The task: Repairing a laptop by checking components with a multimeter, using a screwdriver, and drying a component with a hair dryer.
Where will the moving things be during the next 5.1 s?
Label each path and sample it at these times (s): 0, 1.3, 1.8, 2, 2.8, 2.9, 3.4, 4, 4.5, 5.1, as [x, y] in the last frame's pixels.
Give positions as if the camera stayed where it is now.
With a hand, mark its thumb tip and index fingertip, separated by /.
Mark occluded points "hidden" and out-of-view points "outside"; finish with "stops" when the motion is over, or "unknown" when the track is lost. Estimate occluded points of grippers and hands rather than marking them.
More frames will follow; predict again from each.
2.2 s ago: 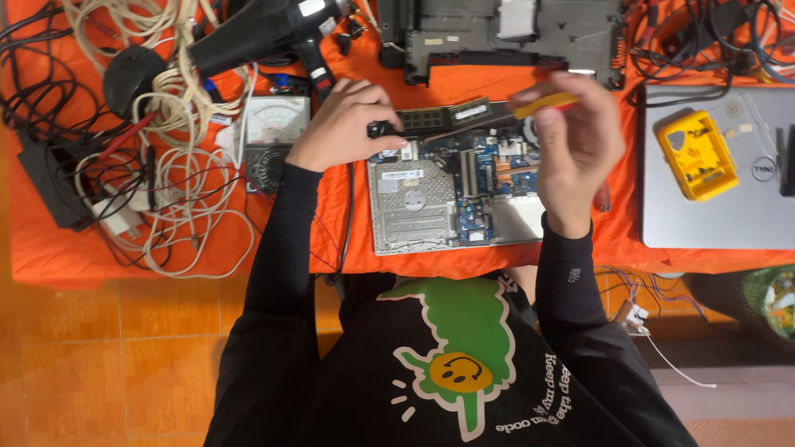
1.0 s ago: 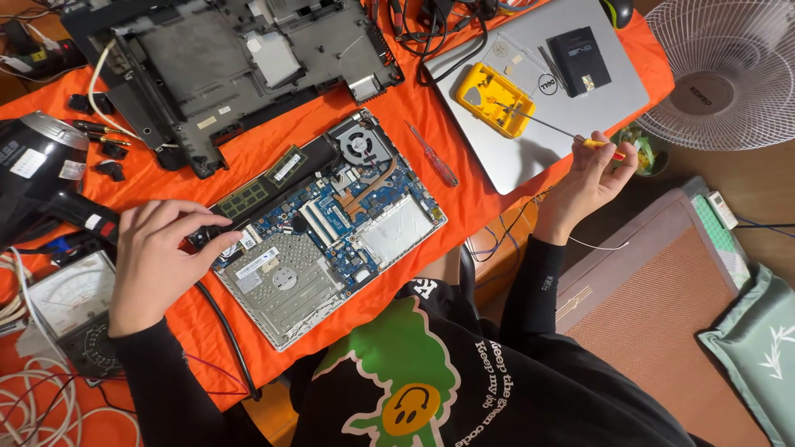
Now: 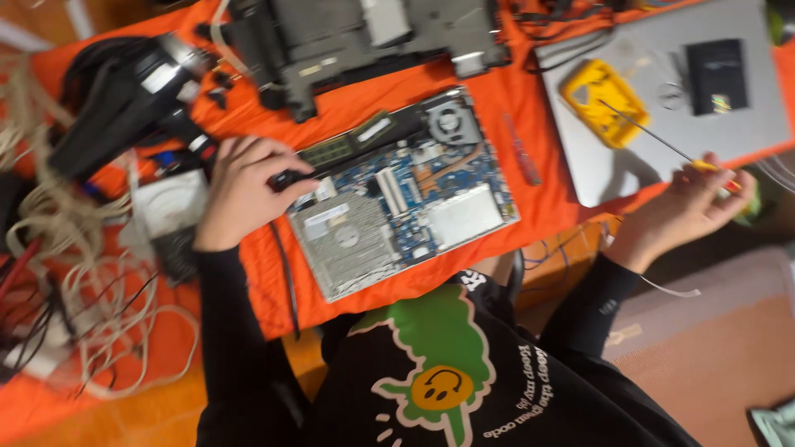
yellow-handled screwdriver: [677, 151] [523, 158] [519, 161] stops
green RAM stick with black chips: [328, 151] [328, 151] [328, 151] [328, 151] [312, 154] [308, 156] [301, 140] [295, 147] [303, 155] [326, 169]
green RAM stick with white label: [374, 129] [374, 129] [374, 129] [361, 148] [366, 142] [367, 144] [370, 140] [358, 152] [357, 144] [346, 147]
left hand: [315, 189]/[302, 175] [308, 207]/[300, 186] [314, 208]/[299, 180] [301, 176]/[291, 162] [304, 167]/[288, 164] [302, 164]/[291, 160] [294, 159]/[298, 142] [281, 156]/[287, 135] [303, 164]/[307, 137] [324, 176]/[336, 155]
right hand: [726, 175]/[737, 169] [539, 184]/[540, 180] [432, 124]/[427, 118] [373, 141]/[367, 126] [370, 149]/[370, 136] [371, 147]/[369, 136] [372, 142]/[361, 130] [366, 152]/[351, 145] [369, 146]/[360, 140] [363, 158]/[355, 147]

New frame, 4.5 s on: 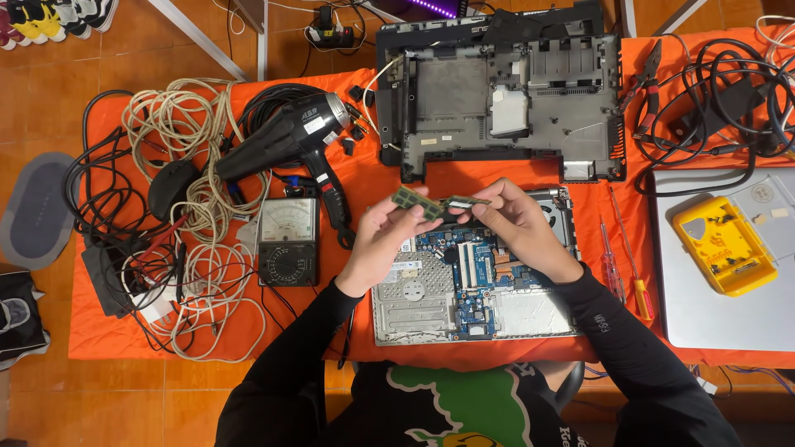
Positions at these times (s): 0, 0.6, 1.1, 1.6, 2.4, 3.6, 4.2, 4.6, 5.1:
green RAM stick with black chips: [417, 204] [433, 220] [428, 217] [423, 221] [326, 172] [208, 157] [295, 153] [337, 154] [339, 150]
green RAM stick with white label: [465, 204] [454, 204] [448, 208] [442, 216] [339, 154] [201, 136] [301, 131] [346, 133] [352, 132]
black hair dryer: [291, 132] [291, 132] [291, 132] [291, 132] [291, 132] [292, 114] [469, 154] [535, 233] [547, 248]
left hand: [417, 211]/[425, 189] [430, 226]/[445, 210] [434, 230]/[444, 217] [436, 229]/[445, 215] [338, 170]/[346, 161] [204, 149]/[212, 138] [288, 146]/[292, 137] [338, 148]/[345, 137] [345, 145]/[351, 132]
right hand: [478, 210]/[471, 203] [469, 219]/[465, 208] [463, 223]/[457, 208] [458, 231]/[451, 207] [478, 212]/[467, 189] [307, 152]/[330, 140] [455, 221]/[470, 195] [511, 276]/[505, 262] [509, 285]/[510, 294]

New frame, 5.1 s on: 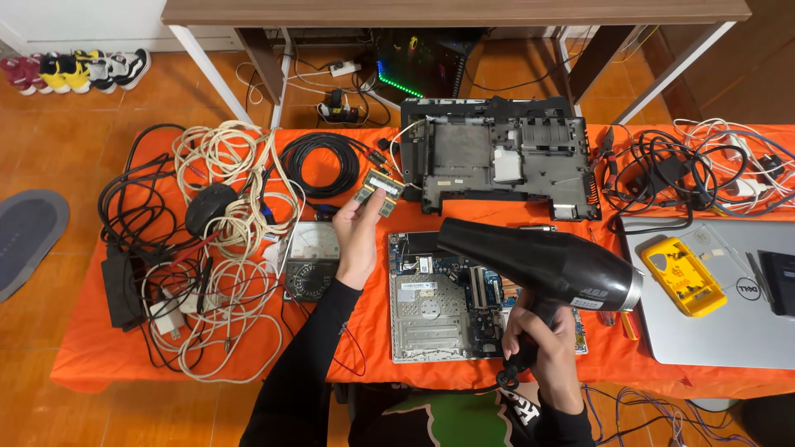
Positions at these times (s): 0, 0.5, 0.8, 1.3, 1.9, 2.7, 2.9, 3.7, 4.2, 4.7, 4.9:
green RAM stick with white label: [383, 186] [389, 186] [389, 185] [395, 187] [412, 197] stops
black hair dryer: [555, 267] [555, 273] [559, 272] [545, 268] [530, 258] stops
left hand: [379, 194]/[383, 186] [383, 195]/[387, 186] [382, 195]/[387, 187] [387, 196]/[393, 190] [409, 203]/[414, 196] [413, 205]/[418, 195] [413, 207]/[417, 194] [417, 209]/[424, 201] stops
right hand: [521, 311]/[521, 320] [517, 310]/[516, 318] [518, 308]/[519, 311] [512, 300]/[516, 304] [496, 290]/[500, 295] stops

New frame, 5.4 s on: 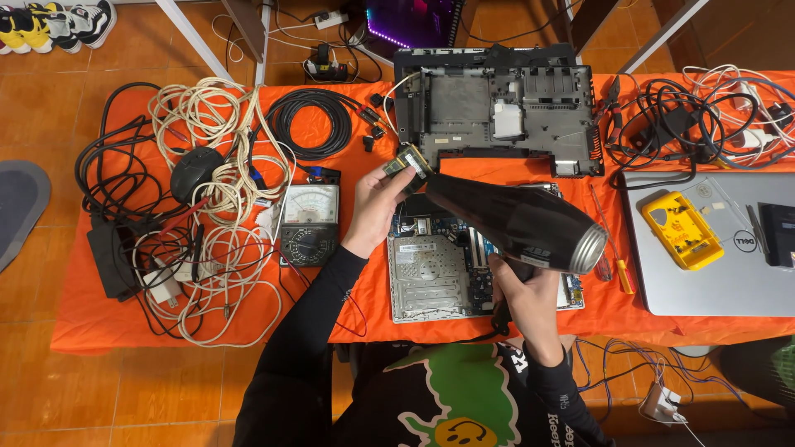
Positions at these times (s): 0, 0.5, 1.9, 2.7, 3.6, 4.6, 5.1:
black hair dryer: [529, 225] [532, 223] [527, 225] [522, 220] [527, 225] [542, 220] [546, 225]
right hand: [492, 258]/[498, 260] [494, 257]/[499, 261] [493, 259]/[495, 255] [490, 257]/[495, 256] [496, 261]/[499, 261] [507, 258]/[513, 256] [510, 259]/[516, 259]

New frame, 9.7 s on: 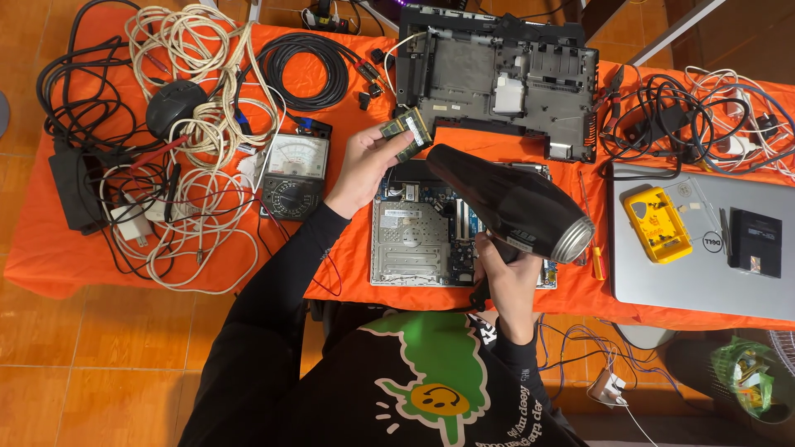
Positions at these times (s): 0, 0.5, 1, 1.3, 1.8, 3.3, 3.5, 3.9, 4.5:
green RAM stick with white label: [411, 130] [412, 132] [416, 138] [413, 139] [399, 150] [542, 98] [545, 94] [558, 92] hidden
black hair dryer: [519, 206] [522, 206] [520, 206] [518, 208] [506, 209] [606, 255] [606, 250] [607, 228] [494, 103]
left hand: [406, 137]/[412, 128] [407, 140]/[414, 130] [413, 152]/[424, 140] [414, 153]/[424, 141] [393, 136]/[406, 128] [551, 106]/[544, 83] [549, 101]/[547, 70] [492, 106]/[501, 84] [277, 103]/[269, 81]
right hand: [480, 237]/[487, 237] [481, 237]/[490, 234] [479, 238]/[485, 242] [477, 241]/[484, 242] [471, 240]/[475, 240] [550, 264]/[548, 261] [548, 263]/[548, 261] [550, 249]/[552, 252] [460, 163]/[464, 166]

